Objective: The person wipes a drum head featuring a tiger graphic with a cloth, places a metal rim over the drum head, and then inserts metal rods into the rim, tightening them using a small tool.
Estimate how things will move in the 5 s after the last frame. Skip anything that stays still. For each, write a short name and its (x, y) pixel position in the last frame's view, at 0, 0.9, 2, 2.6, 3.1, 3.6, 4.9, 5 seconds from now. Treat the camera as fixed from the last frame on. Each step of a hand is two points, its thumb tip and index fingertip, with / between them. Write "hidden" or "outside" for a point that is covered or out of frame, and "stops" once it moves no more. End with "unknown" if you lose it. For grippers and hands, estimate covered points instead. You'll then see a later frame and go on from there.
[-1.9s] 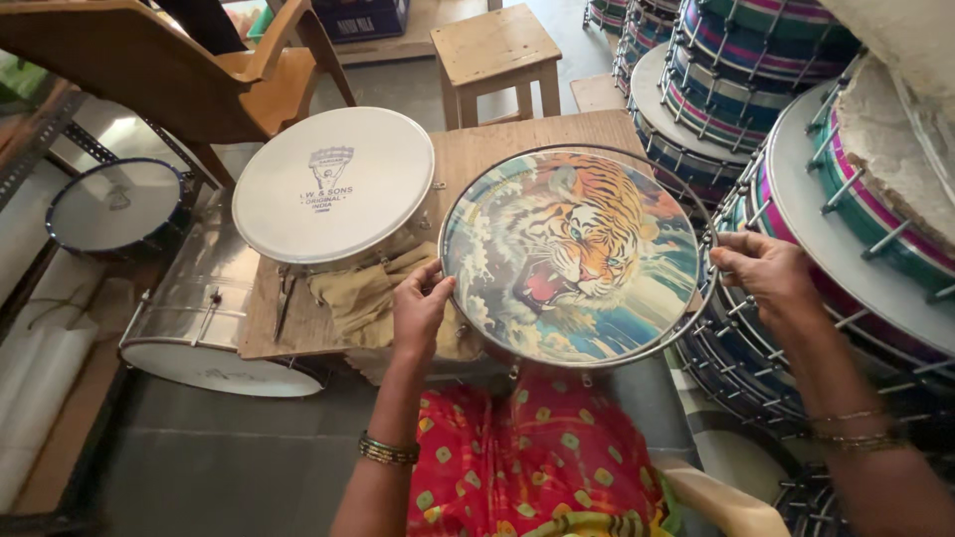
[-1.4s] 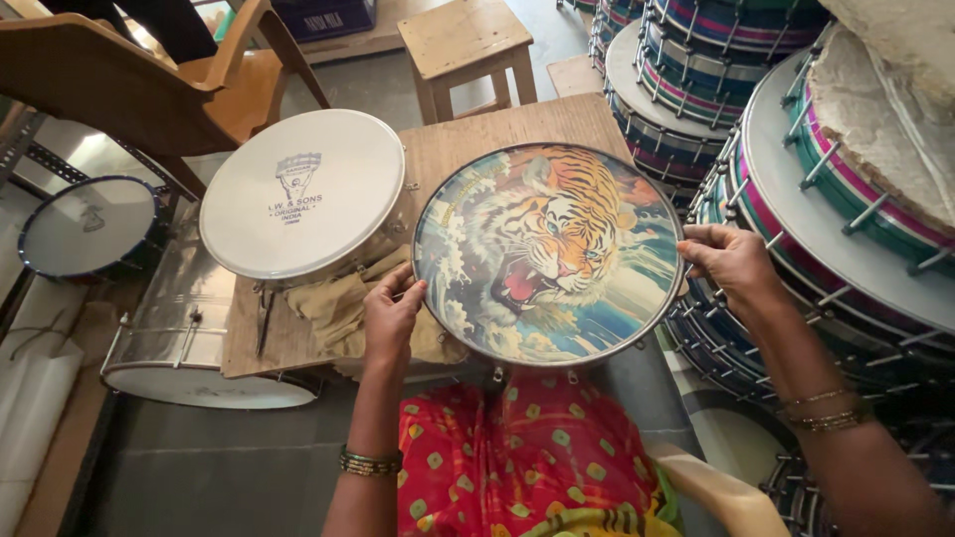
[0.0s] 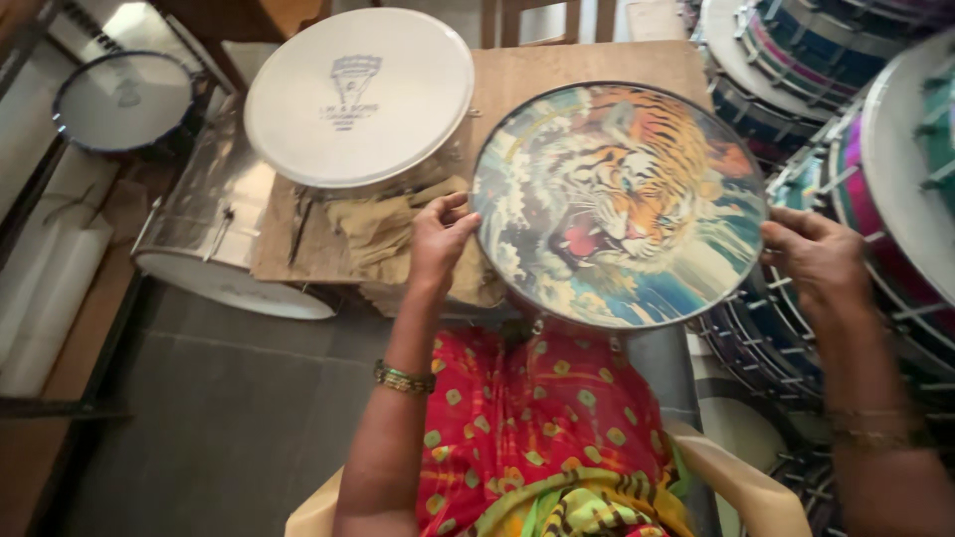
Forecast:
drum with tiger graphic head: (619, 206) (619, 206) (619, 206) (619, 206) (619, 206) (619, 206) (529, 306) (484, 322)
metal drum rim: (619, 206) (607, 198) (615, 200) (615, 200) (615, 200) (615, 200) (524, 306) (480, 321)
tan cloth: (388, 242) (388, 242) (393, 239) (294, 255) (108, 173) (340, 132) stops
left hand: (476, 216)/(466, 196) (466, 217)/(460, 206) (423, 247)/(414, 226) (284, 278)/(262, 270) (149, 212)/(106, 202) (351, 212)/(329, 199) (386, 330)/(398, 313) (345, 349)/(370, 336)
right hand: (764, 224)/(765, 213) (754, 217)/(751, 204) (755, 293)/(751, 283) (754, 290)/(750, 281) (757, 294)/(752, 285) (774, 263)/(739, 269) (707, 300)/(665, 287) (668, 312)/(632, 286)

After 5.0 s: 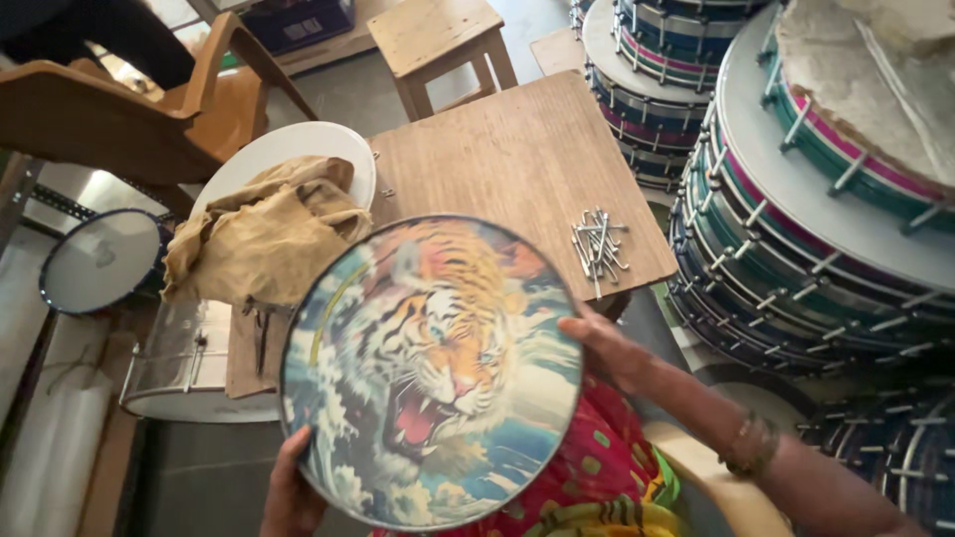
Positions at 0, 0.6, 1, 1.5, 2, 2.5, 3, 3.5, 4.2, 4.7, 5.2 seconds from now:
drum with tiger graphic head: (431, 373) (450, 371) (487, 251) (498, 222) (522, 211) (525, 216) (518, 219) (508, 218) (481, 237) (481, 243) (478, 233)
metal drum rim: (431, 373) (450, 371) (487, 251) (498, 221) (521, 210) (525, 216) (518, 218) (508, 216) (480, 235) (481, 242) (478, 232)
steel drum with white logo head: (284, 200) (284, 200) (284, 200) (284, 200) (284, 209) (259, 191) stops
left hand: (304, 432)/(330, 414) (339, 440)/(368, 417) (373, 308)/(395, 292) (368, 274)/(394, 268) (316, 234)/(331, 224) (299, 210)/(311, 212) (355, 256)/(366, 256) (379, 276)/(423, 273) (344, 294)/(384, 283) (338, 285)/(353, 273) (326, 263)/(341, 248)
right hand: (567, 323)/(547, 306) (571, 313)/(556, 297) (597, 192)/(570, 204) (597, 167)/(569, 179) (630, 172)/(611, 179) (649, 184)/(631, 193) (621, 190)/(599, 202) (614, 191)/(586, 201) (604, 194)/(578, 216) (606, 167)/(582, 173) (610, 167)/(577, 164)

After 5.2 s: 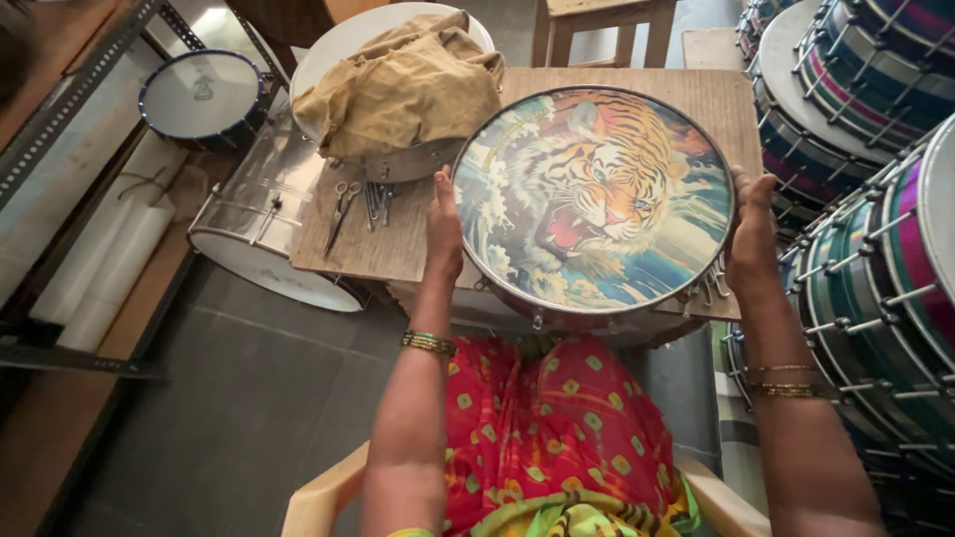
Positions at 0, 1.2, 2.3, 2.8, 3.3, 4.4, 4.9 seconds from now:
hooked metal rod: hidden hidden (723, 252) (778, 267) (587, 264) (592, 230) (567, 247)
left hand: (438, 175)/(450, 167) (450, 184)/(448, 169) (426, 283)/(436, 273) (450, 282)/(457, 271) (570, 291)/(584, 253) (609, 238)/(604, 228) (585, 239)/(564, 243)
right hand: (776, 177)/(727, 163) (768, 174)/(721, 165) (737, 251)/(730, 241) (769, 278)/(763, 274) (612, 295)/(591, 293) (620, 275)/(605, 273) (580, 280)/(595, 269)

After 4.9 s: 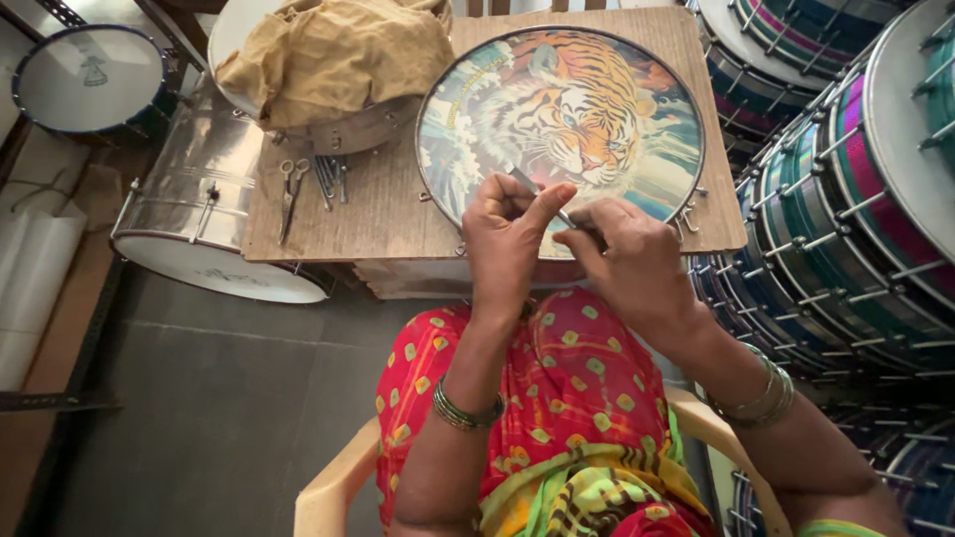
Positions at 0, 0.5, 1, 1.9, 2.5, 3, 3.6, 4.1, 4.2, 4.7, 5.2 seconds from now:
hooked metal rod: (545, 200) (495, 203) (558, 250) (543, 277) (552, 275) (545, 273) (548, 273) (548, 269) (558, 268) (544, 270) (546, 273)
left hand: (564, 189)/(541, 196) (520, 212)/(523, 199) (546, 278)/(547, 231) (519, 281)/(534, 284) (530, 284)/(542, 288) (525, 280)/(537, 285) (525, 279)/(539, 284) (526, 276)/(537, 281) (532, 278)/(542, 282) (528, 281)/(539, 284) (534, 289)/(542, 292)
right hand: (562, 234)/(576, 220) (559, 246)/(553, 246) (561, 268)/(560, 254) (539, 284)/(538, 269) (550, 282)/(541, 284) (547, 278)/(540, 286) (543, 283)/(541, 281) (542, 280)/(539, 278) (550, 280)/(548, 279) stops

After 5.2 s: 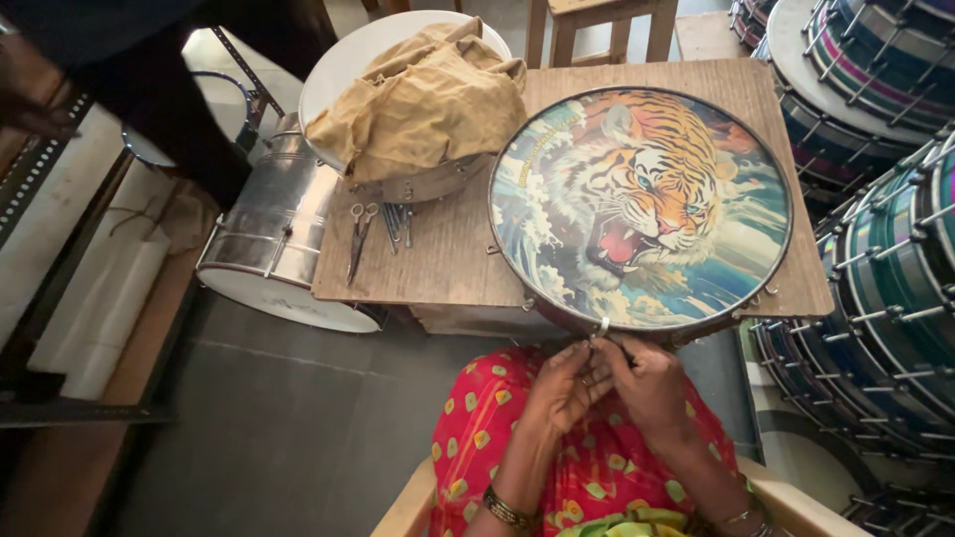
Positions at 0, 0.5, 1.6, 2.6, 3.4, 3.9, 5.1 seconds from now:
left hand: (586, 344)/(594, 348) (574, 340)/(561, 335) (609, 338)/(603, 321) stops
right hand: (604, 342)/(604, 339) (608, 351)/(616, 346) (595, 378)/(584, 371) (599, 352)/(582, 346) (604, 354)/(581, 341) (604, 351)/(583, 339) (603, 348)/(579, 333)

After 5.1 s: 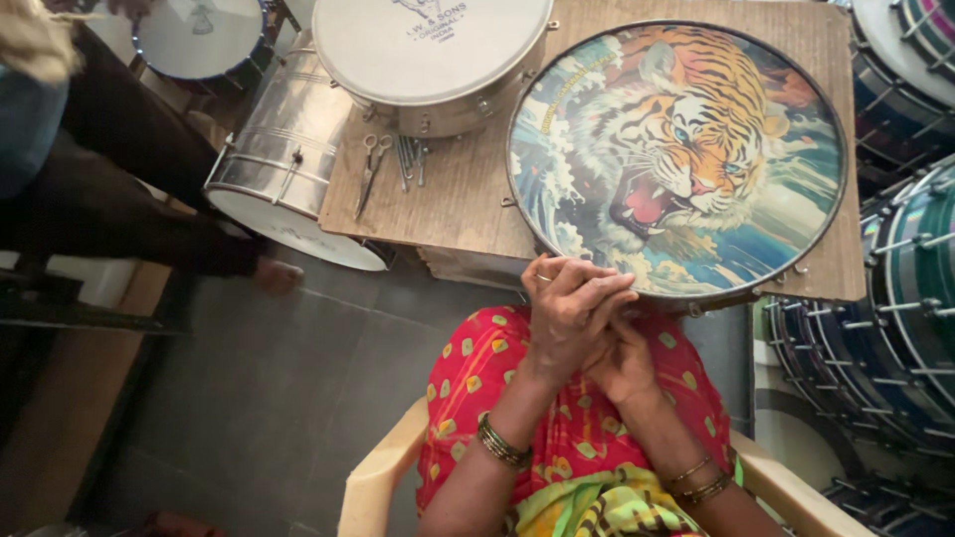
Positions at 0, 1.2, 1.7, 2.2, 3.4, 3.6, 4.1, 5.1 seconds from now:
left hand: (633, 296)/(630, 277) (640, 298)/(636, 280) (641, 299)/(635, 282) (640, 302)/(637, 283) (642, 305)/(638, 288) stops
right hand: (619, 309)/(596, 291) (627, 310)/(605, 291) (628, 313)/(610, 298) (630, 314)/(614, 307) (623, 318)/(609, 319) stops

